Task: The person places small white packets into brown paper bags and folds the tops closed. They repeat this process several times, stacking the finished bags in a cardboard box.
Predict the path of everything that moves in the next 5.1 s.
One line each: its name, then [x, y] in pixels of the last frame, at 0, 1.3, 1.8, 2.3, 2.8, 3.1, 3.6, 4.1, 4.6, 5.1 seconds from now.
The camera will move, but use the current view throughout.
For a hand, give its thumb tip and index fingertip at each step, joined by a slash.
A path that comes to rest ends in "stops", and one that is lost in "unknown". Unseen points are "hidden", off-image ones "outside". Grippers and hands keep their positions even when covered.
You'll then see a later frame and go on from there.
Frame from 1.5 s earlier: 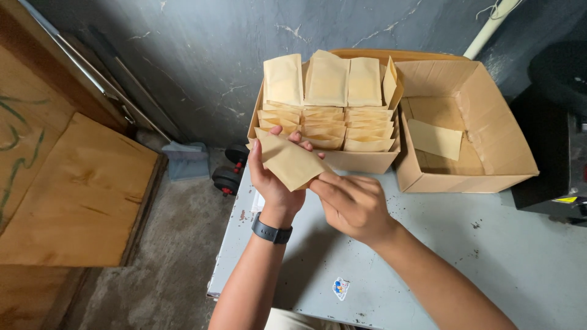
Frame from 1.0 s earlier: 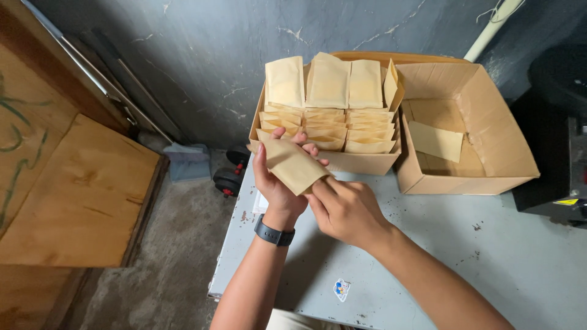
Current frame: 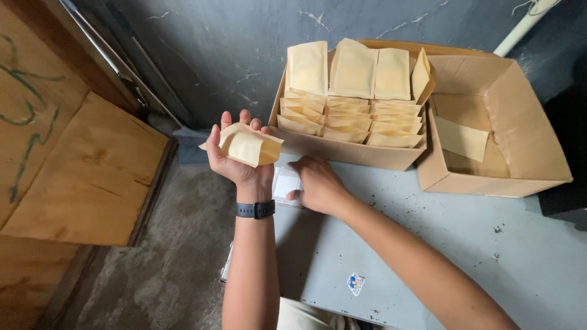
brown paper bag: [246, 147] [279, 148] [283, 147] [288, 146] [292, 148] [296, 149] [297, 148] [294, 148] [291, 148] [298, 149]
small white packet: [286, 184] [349, 189] [348, 172] [358, 169] [357, 172] [362, 171] [371, 167] [361, 169] [358, 178] [368, 172]
left hand: [213, 129]/[228, 115] [259, 130]/[260, 104] [260, 133]/[259, 100] [273, 136]/[264, 100] [283, 141]/[267, 101] [291, 145]/[271, 102] [293, 146]/[270, 103] [291, 145]/[267, 103] [289, 143]/[266, 104] [296, 143]/[276, 106]
right hand: [289, 195]/[287, 169] [345, 190]/[340, 181] [337, 173]/[338, 166] [345, 170]/[344, 165] [339, 172]/[335, 168] [339, 172]/[340, 165] [347, 168]/[351, 157] [344, 168]/[344, 165] [338, 179]/[336, 173] [341, 170]/[342, 165]

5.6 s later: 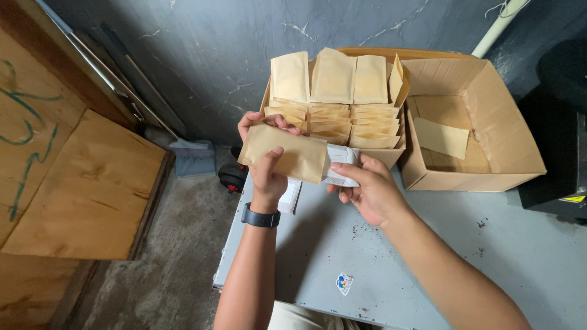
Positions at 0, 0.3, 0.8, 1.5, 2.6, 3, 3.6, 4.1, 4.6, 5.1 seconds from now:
brown paper bag: [284, 153] [286, 153] [288, 153] [311, 133] [284, 159] [286, 160] [303, 160] [308, 168] [342, 157] [379, 150]
small white packet: [340, 166] [344, 162] [344, 162] [371, 150] [318, 184] [312, 186] hidden hidden hidden hidden
left hand: [280, 149]/[257, 116] [281, 151]/[259, 117] [285, 151]/[260, 117] [295, 140]/[257, 101] [275, 144]/[268, 121] [274, 144]/[271, 124] [294, 149]/[296, 122] [296, 150]/[285, 125] [308, 149]/[325, 138] [364, 176]/[359, 163]
right hand: [330, 165]/[333, 163] [335, 163]/[336, 158] [338, 160]/[340, 158] [354, 152]/[354, 150] [324, 176]/[316, 176] [321, 178]/[315, 179] [322, 177]/[328, 186] [332, 175]/[337, 188] [355, 163]/[349, 160] [383, 149]/[420, 118]

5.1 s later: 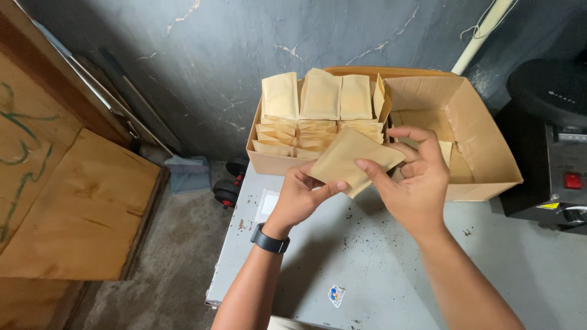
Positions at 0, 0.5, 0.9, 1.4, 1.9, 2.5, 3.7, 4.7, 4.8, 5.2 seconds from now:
brown paper bag: [355, 161] [285, 131] [271, 84] [283, 94] [286, 90] stops
brown paper bag: [444, 152] [444, 152] [444, 152] [444, 152] [419, 147] [427, 137] [390, 114] [373, 118] [373, 119] [379, 131]
left hand: [350, 187]/[345, 175] [285, 137]/[280, 133] [264, 85]/[257, 76] [279, 99]/[272, 93] [292, 92]/[276, 76] [343, 101]/[334, 83] [377, 115]/[375, 126] [380, 134]/[377, 138] [383, 138]/[378, 143] [377, 144]/[374, 147]
right hand: [365, 161]/[397, 131] [376, 155]/[386, 128] [390, 137]/[399, 115] [397, 133]/[407, 110] [433, 157]/[429, 155] [423, 167]/[427, 162] [400, 119]/[394, 120] [383, 145]/[383, 122] [386, 147]/[383, 131] [390, 148]/[383, 136]

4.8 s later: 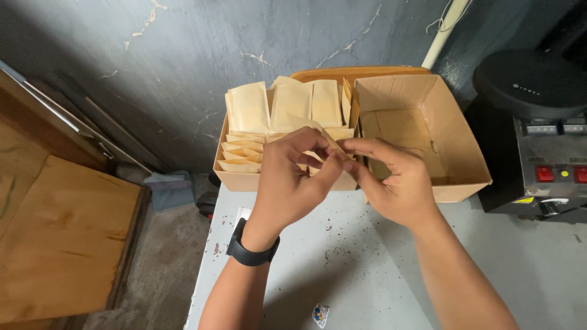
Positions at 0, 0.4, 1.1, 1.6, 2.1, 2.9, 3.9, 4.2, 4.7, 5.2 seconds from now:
brown paper bag: [328, 139] [336, 152] [307, 115] [298, 143] [273, 146] [169, 146] [144, 151] [174, 142] [228, 138] [244, 134]
small white packet: [242, 215] [242, 215] [242, 215] [242, 215] [242, 215] [242, 215] [214, 235] [261, 186] [293, 175] [304, 175]
left hand: [342, 157]/[338, 163] [336, 164]/[334, 168] [330, 151]/[331, 151] [286, 112]/[269, 97] [271, 117]/[257, 102] [163, 112]/[165, 121] [146, 110]/[154, 107] [161, 116]/[161, 95] [229, 121]/[214, 86] [242, 124]/[222, 88]
right hand: [350, 162]/[345, 146] [353, 164]/[345, 153] [356, 162]/[342, 146] [351, 158]/[332, 167] [310, 189]/[307, 179] [266, 218]/[261, 206] [265, 225]/[265, 213] [306, 167]/[303, 155] [320, 141]/[318, 143] [323, 151]/[324, 158]

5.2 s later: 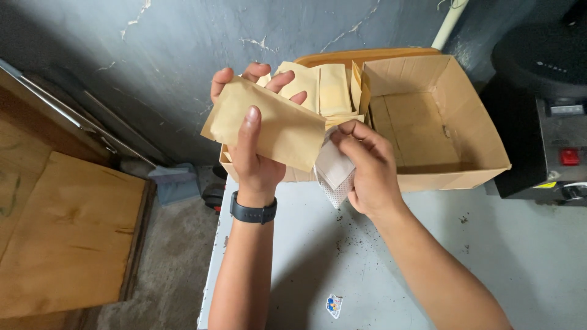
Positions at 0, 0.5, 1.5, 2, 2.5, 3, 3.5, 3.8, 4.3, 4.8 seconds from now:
brown paper bag: [267, 124] [275, 125] [284, 125] [287, 125] [290, 128] [280, 136] [282, 136] [289, 137] [333, 121] [364, 111]
small white packet: [336, 169] [334, 174] [339, 160] [334, 162] [328, 154] [299, 162] [298, 160] hidden hidden hidden
left hand: [254, 114]/[231, 75] [271, 117]/[247, 77] [286, 113]/[260, 80] [293, 117]/[255, 75] [271, 94]/[265, 87] [246, 104]/[257, 106] [252, 103]/[263, 106] [261, 107]/[272, 109] [287, 95]/[319, 102] [362, 154]/[361, 122]
right hand: [337, 140]/[338, 148] [326, 141]/[333, 137] [339, 138]/[352, 122] [321, 148]/[317, 143] [328, 145]/[320, 137] [314, 151]/[300, 148] [307, 155]/[301, 150] [301, 159]/[309, 154] [350, 138]/[353, 141] [368, 115]/[399, 78]

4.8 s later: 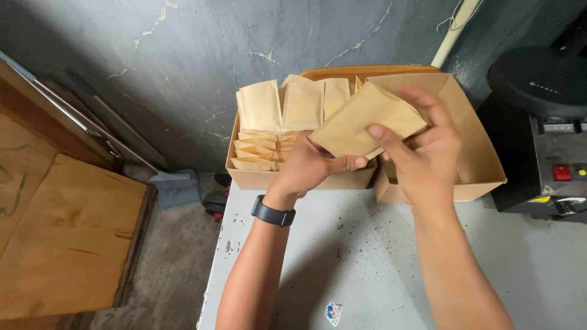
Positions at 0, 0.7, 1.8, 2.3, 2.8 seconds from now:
brown paper bag: [367, 122] [349, 140] [305, 101] stops
left hand: [364, 162]/[363, 132] [349, 122]/[348, 134] [301, 100]/[285, 91] [292, 105]/[283, 104] [284, 111]/[278, 113]
right hand: [370, 125]/[400, 92] [355, 127]/[353, 135] [378, 119]/[379, 113] [367, 122]/[368, 142] unknown

